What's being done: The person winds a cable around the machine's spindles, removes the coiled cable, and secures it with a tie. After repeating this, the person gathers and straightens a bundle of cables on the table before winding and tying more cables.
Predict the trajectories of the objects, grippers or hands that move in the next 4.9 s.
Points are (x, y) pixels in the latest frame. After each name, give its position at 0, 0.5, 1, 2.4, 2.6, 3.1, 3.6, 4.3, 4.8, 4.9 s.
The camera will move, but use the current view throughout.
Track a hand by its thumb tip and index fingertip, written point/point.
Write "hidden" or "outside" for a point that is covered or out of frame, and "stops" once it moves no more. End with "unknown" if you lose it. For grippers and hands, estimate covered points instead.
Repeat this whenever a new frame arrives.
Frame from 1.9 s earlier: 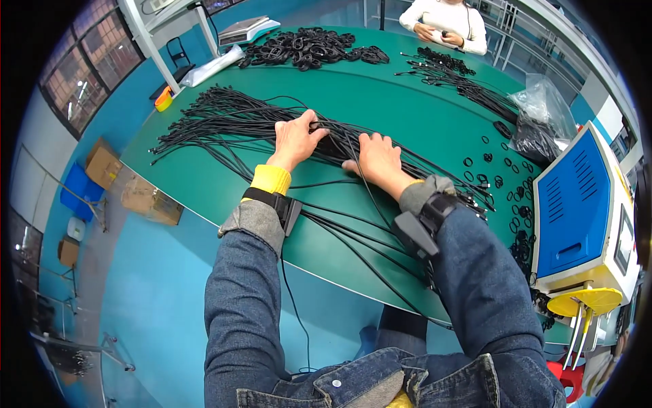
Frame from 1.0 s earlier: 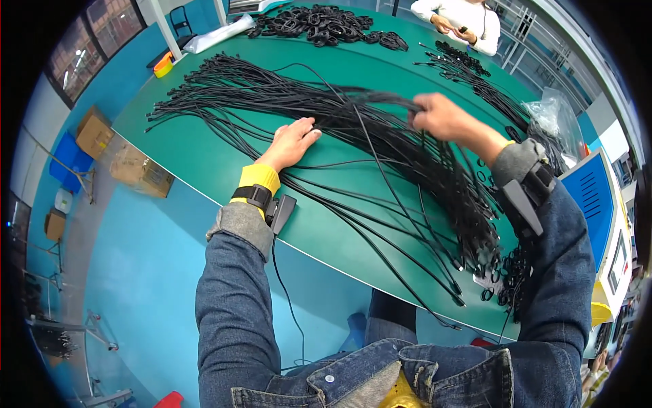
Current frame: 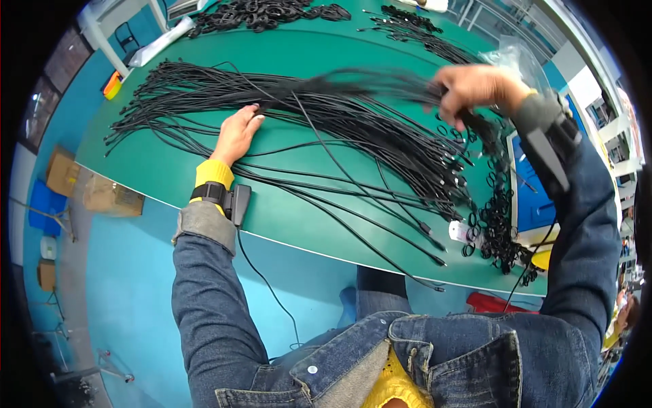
bundle of long black cables: (321, 102) (346, 109) stops
black cable: (326, 148) (326, 148) (318, 128) (439, 104) (430, 114) (507, 271) (467, 331) (581, 327) (578, 283) (584, 302)
left hand: (262, 117)/(258, 107) (274, 117)/(269, 111) (236, 61)/(244, 64) (371, 13)/(387, 15) (334, 20)/(356, 21) (402, 133)/(424, 140) (404, 208)/(385, 192) (558, 306)/(562, 301) (565, 265)/(565, 259) (566, 267)/(565, 259)
right hand: (448, 98)/(436, 93) (435, 115)/(434, 98) (342, 136)/(349, 139) (376, 157)/(370, 160) (441, 146)/(455, 124) (498, 308)/(493, 318) (519, 335)/(517, 336) (561, 310)/(571, 305) (551, 264)/(549, 270) (549, 275)/(548, 278)

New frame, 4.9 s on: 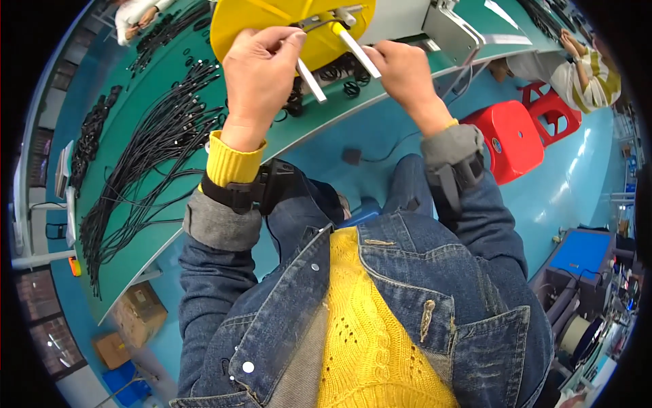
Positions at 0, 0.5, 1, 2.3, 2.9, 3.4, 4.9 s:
black cable: (311, 28) (285, 29) (228, 84) (290, 45) (300, 45) (313, 56) (318, 57)
left hand: (301, 38)/(296, 34) (260, 47)/(259, 43) (210, 89)/(215, 87) (275, 66)/(273, 63) (283, 70)/(274, 57) (286, 91)/(276, 66) (379, 106)/(382, 91)
right hand: (367, 57)/(379, 60) (418, 248)/(415, 253) (385, 225)/(384, 231) (430, 181)/(429, 188) (417, 186)/(417, 191) (416, 171)/(417, 176) (340, 110)/(338, 117)

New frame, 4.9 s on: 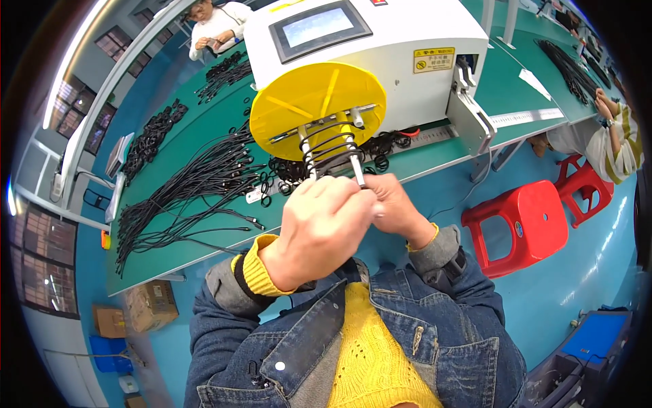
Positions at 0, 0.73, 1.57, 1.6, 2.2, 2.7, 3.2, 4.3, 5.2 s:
black cable: (329, 151) (330, 147) (329, 148) (328, 146) (332, 153) (330, 151) (331, 152) (298, 167) (331, 139)
left hand: (366, 202)/(368, 191) (316, 182)/(320, 162) (325, 189)/(329, 164) (328, 190)/(331, 163) (318, 175)/(317, 159) (340, 201)/(338, 196) (332, 203)/(325, 197) (264, 171)/(266, 161) (327, 154)/(318, 114)
right hand: (345, 196)/(344, 200) (363, 159)/(364, 150) (360, 168)/(361, 143) (357, 166)/(359, 140) (351, 169)/(362, 149) (349, 172)/(361, 155) (359, 178)/(357, 159) (325, 168)/(324, 155) (339, 151)/(343, 148)

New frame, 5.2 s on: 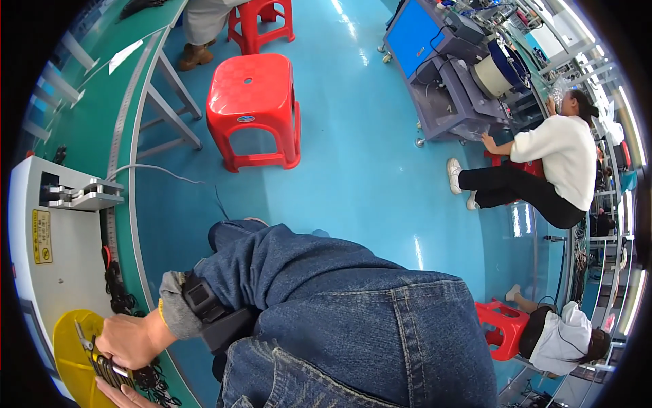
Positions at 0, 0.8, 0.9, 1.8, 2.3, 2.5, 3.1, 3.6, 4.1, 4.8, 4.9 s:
left hand: (122, 384)/(97, 377) (128, 383)/(106, 384) (130, 380)/(112, 378) (128, 374)/(127, 381) (120, 380)/(128, 379) (120, 380)/(130, 380) (108, 377)/(135, 389) (114, 374)/(126, 368) (125, 376)/(122, 373) (129, 375)/(121, 372) (132, 377)/(124, 373)
right hand: (121, 363)/(118, 358) (127, 350)/(91, 340) (133, 354)/(99, 346) (120, 344)/(112, 339) (136, 398)/(139, 397) (133, 398)/(146, 403) (121, 391)/(133, 405) outside (115, 353)/(102, 354) (129, 362)/(100, 352) (129, 363)/(108, 355)

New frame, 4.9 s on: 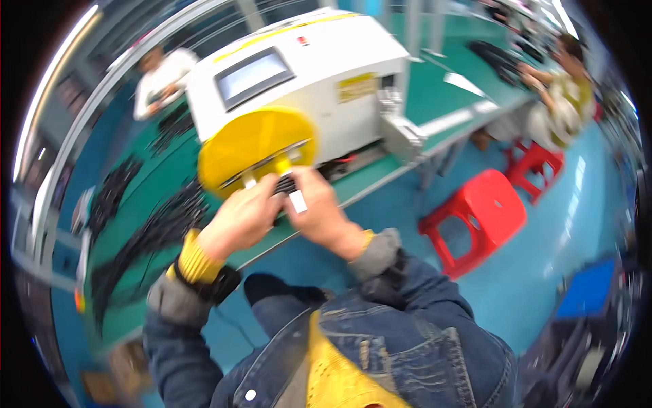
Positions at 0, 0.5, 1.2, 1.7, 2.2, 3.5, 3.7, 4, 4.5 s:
black cable: (286, 185) (295, 261) (297, 274) (312, 273) (307, 275) (307, 262) (318, 253) (304, 215) (284, 215)
small black loop tie: hidden hidden hidden hidden hidden hidden (336, 167) (332, 180) (310, 206)
left hand: (275, 202)/(272, 192) (324, 274)/(316, 251) (321, 282)/(321, 278) (323, 279)/(324, 286) (315, 273)/(320, 293) (322, 269)/(320, 274) (332, 256)/(330, 262) (323, 216)/(325, 221) (302, 212)/(303, 214)
right hand: (285, 197)/(287, 174) (319, 260)/(326, 251) (315, 272)/(321, 263) (310, 276)/(307, 267) (307, 271)/(308, 273) (337, 196)/(337, 188) (338, 173)/(339, 167) (334, 182)/(335, 183) (311, 203)/(311, 206)

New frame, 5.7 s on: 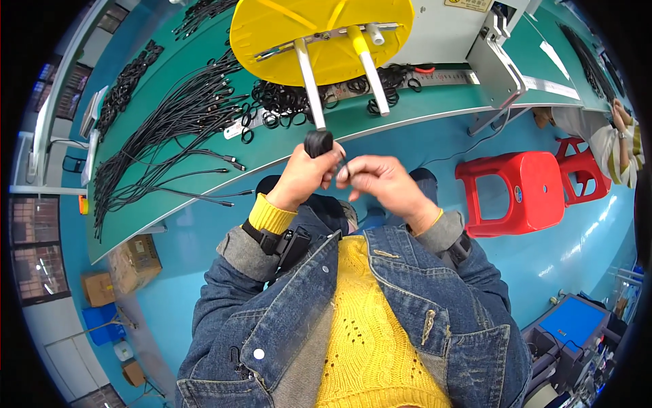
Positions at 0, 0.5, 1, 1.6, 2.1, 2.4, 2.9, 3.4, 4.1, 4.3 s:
black cable: (319, 144) (372, 184) (318, 184) (255, 226) (105, 92) stops
small black loop tie: (342, 167) (349, 183) hidden hidden hidden hidden hidden hidden hidden hidden
black cable: hidden hidden hidden hidden hidden (199, 150) (314, 172) (350, 60) (322, 32) (322, 35)
left hand: (339, 152)/(340, 155) (367, 205)/(368, 199) (370, 198)/(368, 181) (343, 218)/(339, 216) (184, 131)/(184, 128) (188, 139)/(187, 136) (273, 194)/(271, 181) (321, 74)/(326, 62) (298, 52)/(299, 45) (293, 61)/(295, 52)
right hand: (352, 175)/(343, 171) (365, 184)/(354, 165) (347, 180)/(357, 166) (337, 195)/(345, 195) (345, 206)/(349, 204) (349, 208)/(350, 205) (371, 183)/(368, 162) (421, 80)/(425, 64) (404, 70)/(407, 73) (425, 113)/(423, 116)

